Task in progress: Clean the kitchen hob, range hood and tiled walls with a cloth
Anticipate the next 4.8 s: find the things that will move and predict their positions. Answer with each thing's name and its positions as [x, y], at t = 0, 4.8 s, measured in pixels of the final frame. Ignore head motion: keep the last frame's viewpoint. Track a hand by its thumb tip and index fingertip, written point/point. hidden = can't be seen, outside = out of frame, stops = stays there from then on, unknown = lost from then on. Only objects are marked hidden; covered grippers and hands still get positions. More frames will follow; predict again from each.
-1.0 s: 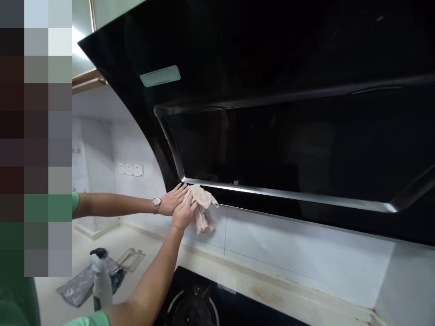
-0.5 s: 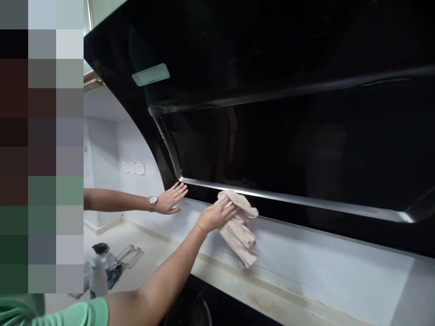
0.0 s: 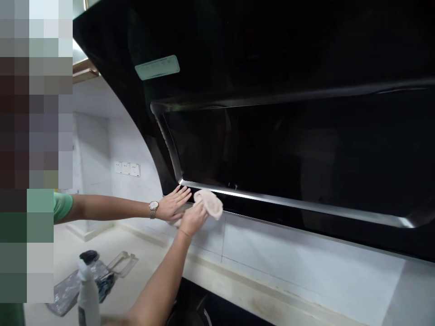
white spray bottle: [88, 297] [127, 294]
left hand: [186, 213]/[191, 196] [241, 243]/[248, 240]

